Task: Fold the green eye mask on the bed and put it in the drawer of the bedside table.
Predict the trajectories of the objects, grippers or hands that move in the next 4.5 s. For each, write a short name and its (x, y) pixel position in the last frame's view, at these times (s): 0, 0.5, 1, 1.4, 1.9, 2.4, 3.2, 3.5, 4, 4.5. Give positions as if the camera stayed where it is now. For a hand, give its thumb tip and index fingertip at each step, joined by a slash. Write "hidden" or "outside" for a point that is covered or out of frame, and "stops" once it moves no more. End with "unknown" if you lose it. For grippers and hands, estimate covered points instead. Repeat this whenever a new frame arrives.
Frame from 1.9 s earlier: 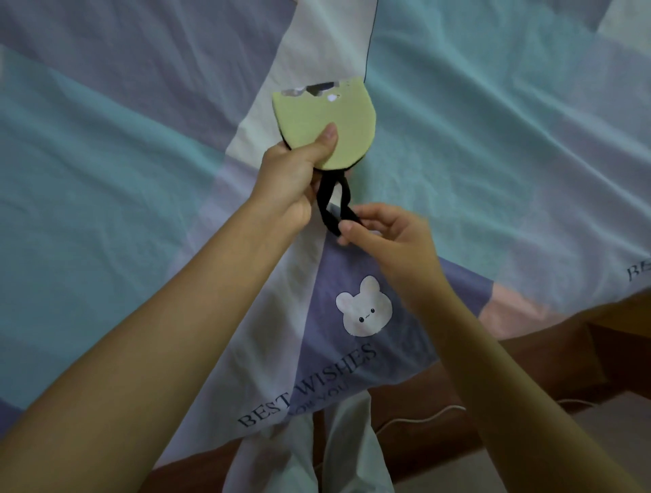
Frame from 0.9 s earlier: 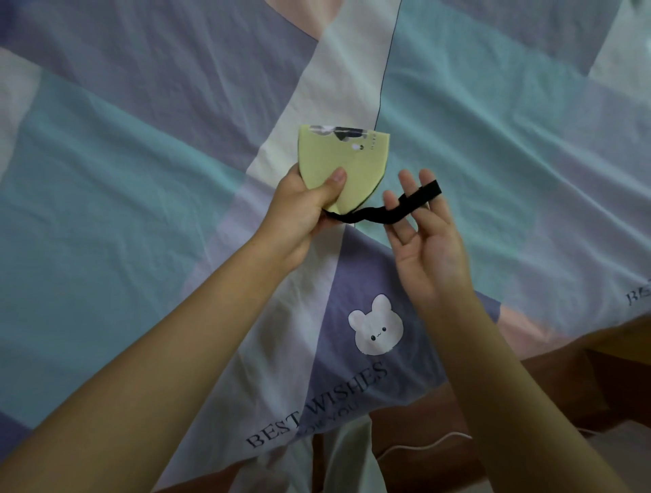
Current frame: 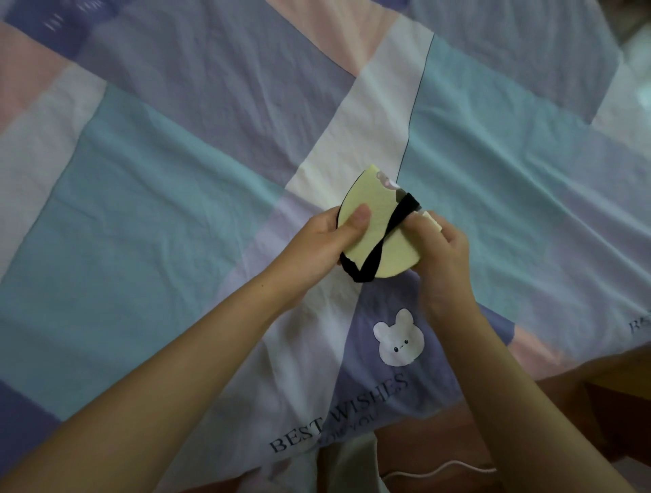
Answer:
green eye mask: (384, 224) (352, 214) hidden hidden hidden hidden hidden hidden hidden hidden
left hand: (372, 207)/(381, 219) (375, 253)/(404, 150) unknown
right hand: (401, 220)/(403, 230) (361, 300)/(337, 194) unknown

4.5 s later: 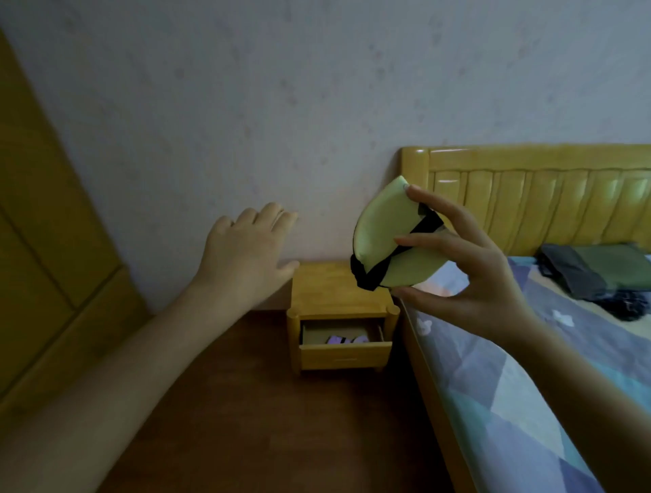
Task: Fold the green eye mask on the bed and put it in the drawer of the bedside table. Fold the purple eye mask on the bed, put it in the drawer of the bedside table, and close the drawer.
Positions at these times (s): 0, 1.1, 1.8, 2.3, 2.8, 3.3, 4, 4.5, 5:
green eye mask: (398, 237) (326, 325) (318, 343) (313, 334) (319, 328) (325, 321) (325, 321) hidden hidden
left hand: (303, 255)/(296, 202) (321, 321)/(315, 305) (320, 337)/(315, 311) (318, 338)/(322, 336) (326, 338)/(329, 326) (347, 274)/(341, 253) (398, 201)/(409, 168) (579, 354)/outside unknown
right hand: (393, 290)/(393, 244) (328, 332)/(325, 326) (323, 343)/(317, 339) (326, 345)/(327, 336) (339, 343)/(336, 333) (356, 282)/(353, 258) (416, 216)/(426, 181) (636, 417)/outside unknown

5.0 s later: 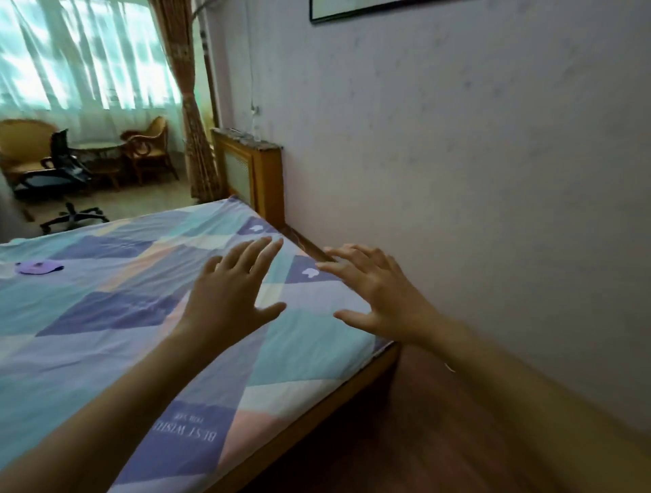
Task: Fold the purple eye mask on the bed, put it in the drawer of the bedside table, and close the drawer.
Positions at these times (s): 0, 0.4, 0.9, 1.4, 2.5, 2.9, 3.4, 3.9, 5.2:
left hand: (287, 307)/(277, 238) (419, 236)/(421, 193) (470, 203)/(468, 173) (420, 177)/(416, 151) (302, 146)/(293, 131) (279, 137)/(271, 125) (236, 137)/(228, 128) (208, 121)/(199, 113) (81, 135)/(68, 129)
right hand: (334, 312)/(320, 263) (453, 235)/(449, 203) (504, 201)/(497, 182) (448, 163)/(440, 148) (319, 141)/(311, 132) (293, 132)/(286, 124) (247, 128)/(240, 123) (220, 117)/(214, 111) (81, 128)/(66, 121)

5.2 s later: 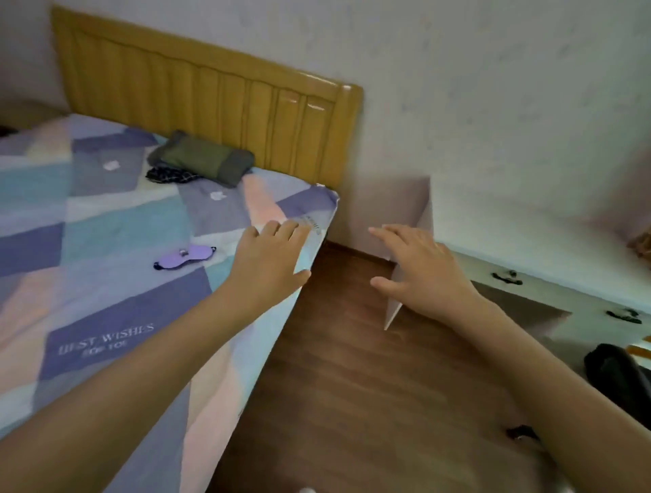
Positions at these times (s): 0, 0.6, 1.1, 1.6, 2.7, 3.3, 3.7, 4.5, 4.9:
purple eye mask: (185, 257) (185, 257) (185, 257) (187, 255) (156, 242) (146, 251) (165, 255) (177, 250) (189, 248)
left hand: (313, 266)/(306, 221) (203, 209)/(187, 187) (188, 228)/(169, 220) (186, 256)/(181, 249) (163, 239)/(157, 239) (151, 252)/(143, 252) (168, 252)/(160, 251) (179, 250)/(172, 249) (193, 247)/(186, 245)
right hand: (372, 278)/(369, 225) (233, 197)/(216, 174) (208, 215)/(190, 208) (200, 252)/(184, 246) (187, 249)/(184, 248) (195, 233)/(193, 230) (189, 230)/(188, 227) (191, 247)/(184, 222) (192, 247)/(175, 229)

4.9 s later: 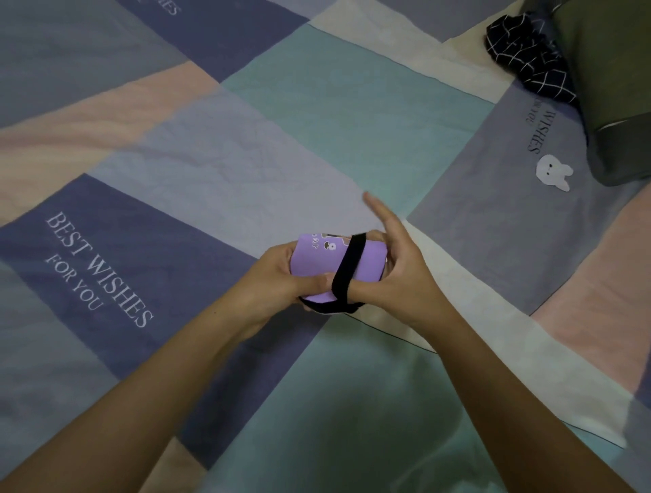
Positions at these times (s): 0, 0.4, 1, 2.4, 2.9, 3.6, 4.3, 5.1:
left hand: (340, 279)/(342, 253) (347, 291)/(330, 238) unknown
right hand: (337, 281)/(362, 195) (336, 311)/(334, 215) unknown

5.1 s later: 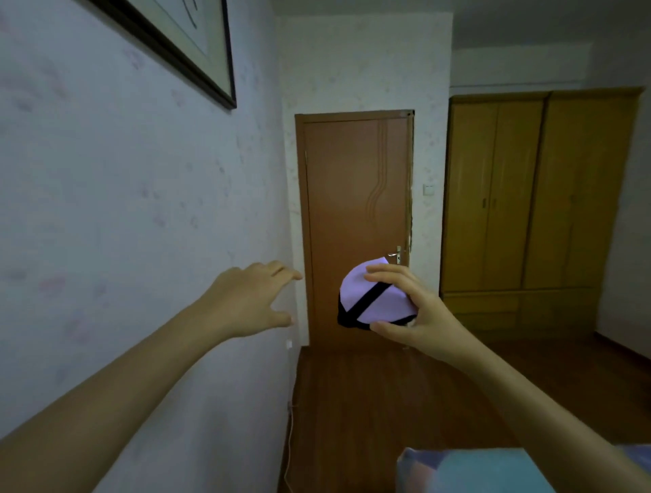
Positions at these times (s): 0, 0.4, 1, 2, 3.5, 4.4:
purple eye mask: (375, 295) (386, 237) (405, 215) (571, 216) outside outside
left hand: (302, 311)/(306, 266) (348, 251)/(350, 231) (368, 221)/(370, 209) (559, 222)/(568, 212) outside outside
right hand: (371, 325)/(366, 277) (382, 251)/(380, 228) (401, 224)/(399, 218) (566, 224)/(565, 218) outside outside

